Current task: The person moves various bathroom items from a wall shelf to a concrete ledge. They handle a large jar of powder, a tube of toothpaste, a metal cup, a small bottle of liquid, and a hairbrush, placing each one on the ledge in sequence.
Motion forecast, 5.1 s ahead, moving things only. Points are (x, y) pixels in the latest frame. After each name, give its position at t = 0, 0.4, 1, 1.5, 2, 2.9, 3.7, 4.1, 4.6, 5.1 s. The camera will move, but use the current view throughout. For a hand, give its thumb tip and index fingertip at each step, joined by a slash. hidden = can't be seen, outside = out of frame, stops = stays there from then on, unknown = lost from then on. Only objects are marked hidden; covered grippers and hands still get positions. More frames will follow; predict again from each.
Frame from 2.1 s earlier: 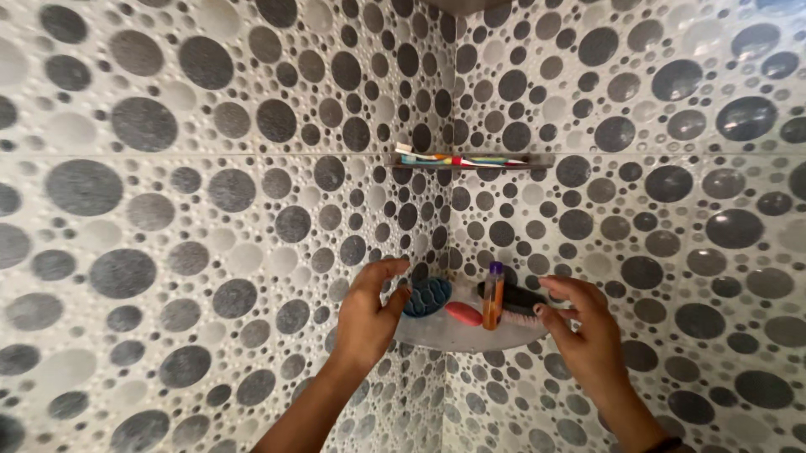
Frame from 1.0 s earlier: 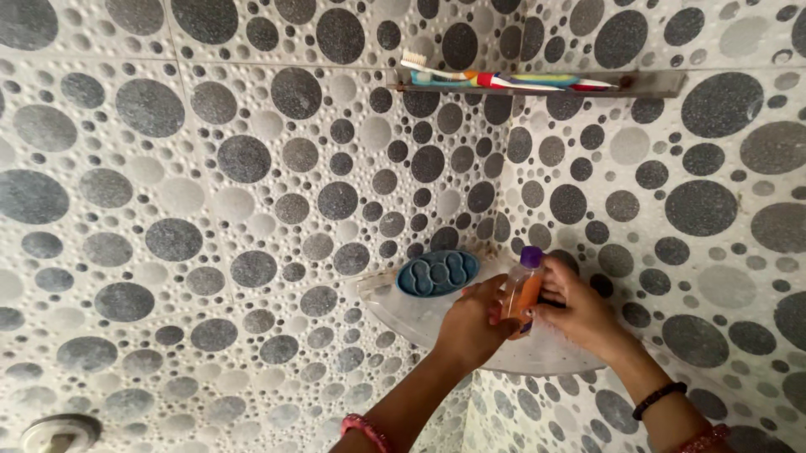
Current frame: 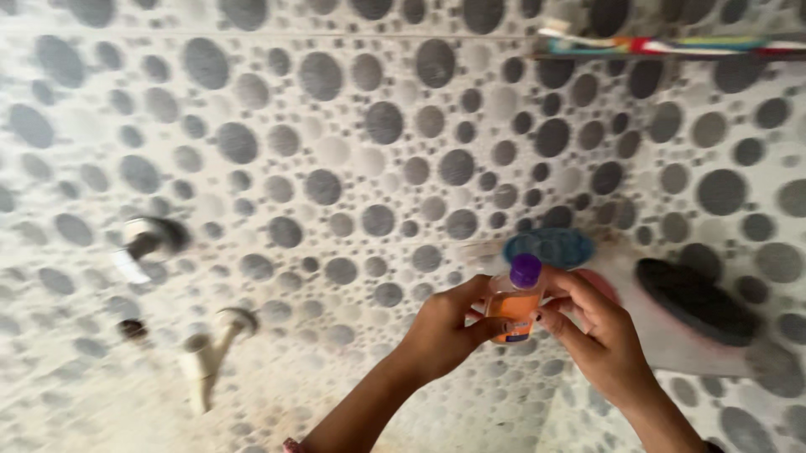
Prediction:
small orange bottle with purple cap: (515, 302) (334, 369) outside outside outside outside hidden hidden hidden hidden
left hand: (506, 323)/(507, 291) (322, 396)/(324, 347) outside outside outside unknown
right hand: (540, 315)/(533, 280) (355, 377)/(349, 333) outside outside outside outside unknown

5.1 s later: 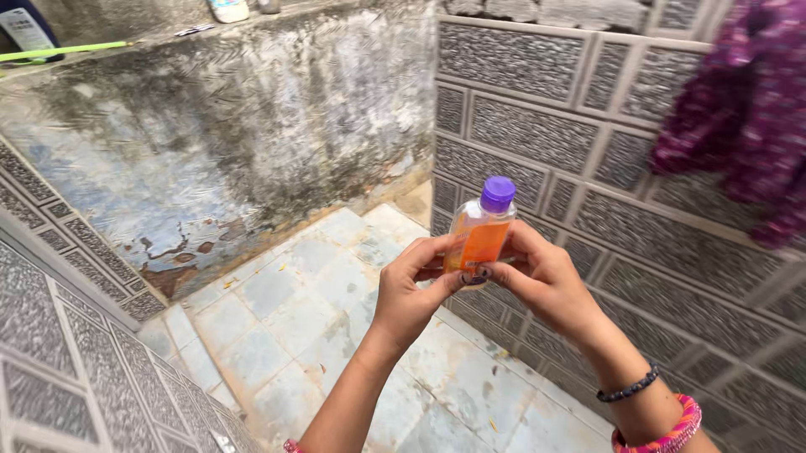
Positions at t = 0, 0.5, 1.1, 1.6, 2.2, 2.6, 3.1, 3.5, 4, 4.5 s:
small orange bottle with purple cap: (480, 234) (403, 139) (315, 81) (264, 53) (234, 20) (225, 10) outside (173, 6) (162, 25) (163, 29)
left hand: (467, 274)/(462, 239) (398, 160)/(392, 140) (308, 94)/(300, 75) (253, 62)/(247, 44) (231, 28)/(222, 16) (223, 14)/(214, 3) (194, 2)/outside (172, 15)/(164, 8) (172, 33)/(157, 32) (175, 24)/(156, 17)
right hand: (489, 268)/(480, 235) (409, 156)/(404, 142) (323, 94)/(318, 87) (269, 61)/(264, 52) (240, 22)/(232, 18) (233, 13)/(225, 9) (207, 7)/outside (179, 8)/(177, 1) (170, 27)/(168, 21) (175, 22)/(172, 3)

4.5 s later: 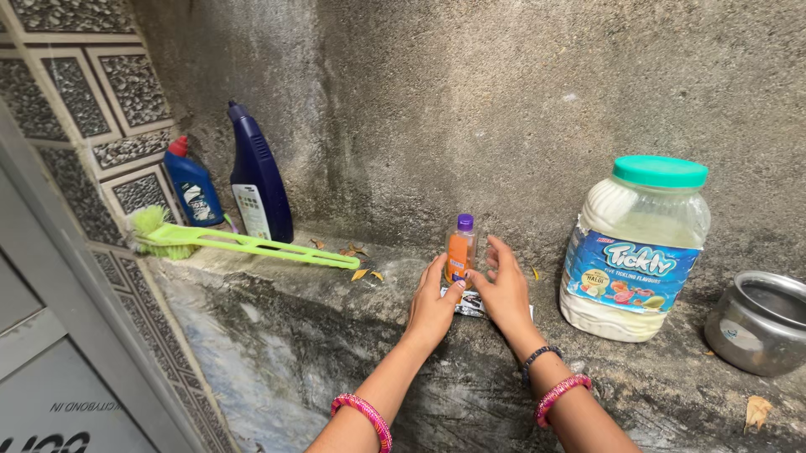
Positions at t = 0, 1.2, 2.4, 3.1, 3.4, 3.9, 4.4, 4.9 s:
left hand: (460, 284)/(442, 254) outside unknown
right hand: (469, 273)/(493, 237) outside outside unknown

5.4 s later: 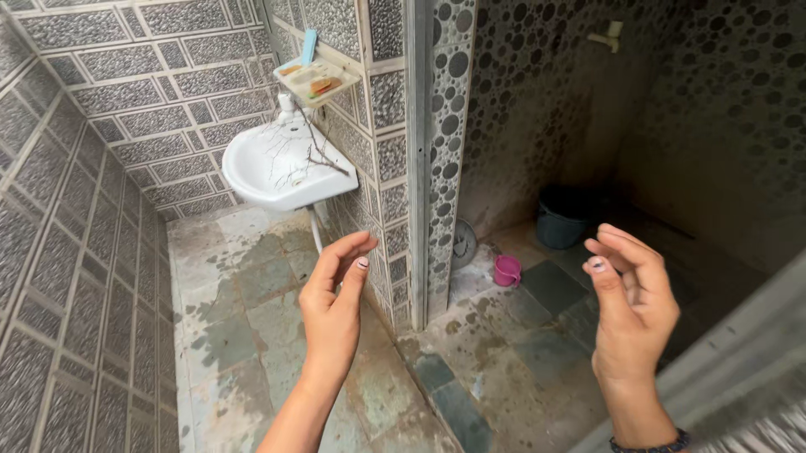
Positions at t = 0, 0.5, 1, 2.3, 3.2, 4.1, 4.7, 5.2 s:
left hand: (362, 262)/(364, 236) (424, 138)/(430, 124) (508, 82)/(513, 73) (646, 12)/outside outside outside outside outside
right hand: (596, 260)/(606, 236) (591, 160)/(603, 144) (658, 92)/(667, 79) (773, 20)/(784, 8) outside outside outside outside

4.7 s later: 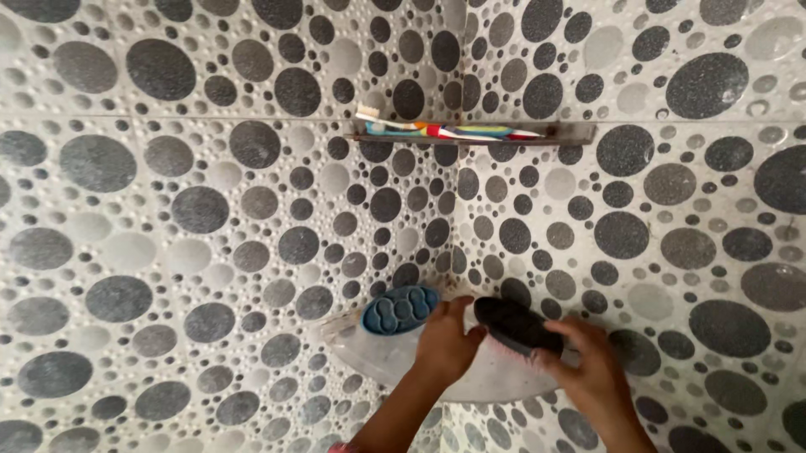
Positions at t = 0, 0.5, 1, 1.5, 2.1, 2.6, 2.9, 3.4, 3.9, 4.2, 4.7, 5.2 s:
dark oval brush with pink bristles: (518, 327) (516, 331) (518, 329) (453, 296) outside hidden hidden hidden hidden hidden hidden hidden
left hand: (480, 330)/(467, 298) (500, 313)/(470, 305) (500, 304)/(470, 306) (397, 276)/(386, 266) outside unknown
right hand: (536, 348)/(548, 324) (519, 367)/(542, 338) (531, 360)/(544, 330) (483, 330)/(496, 289) outside outside unknown

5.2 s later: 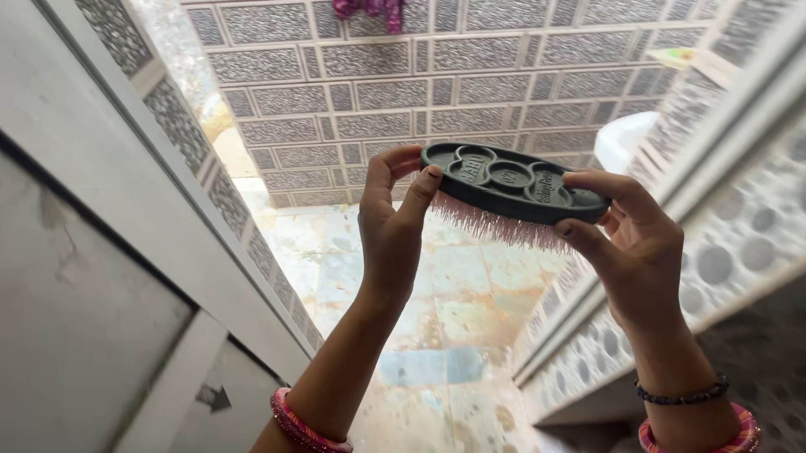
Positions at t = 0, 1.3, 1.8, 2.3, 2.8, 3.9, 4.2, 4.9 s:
dark oval brush with pink bristles: (509, 189) (356, 2) (288, 8) (216, 1) outside outside outside outside
left hand: (433, 172)/(424, 154) (318, 9)/(305, 4) (255, 15)/(244, 12) (183, 7)/(174, 8) outside outside outside outside
right hand: (558, 227)/(574, 181) (387, 9)/outside (316, 13)/outside (241, 6)/outside outside outside outside outside

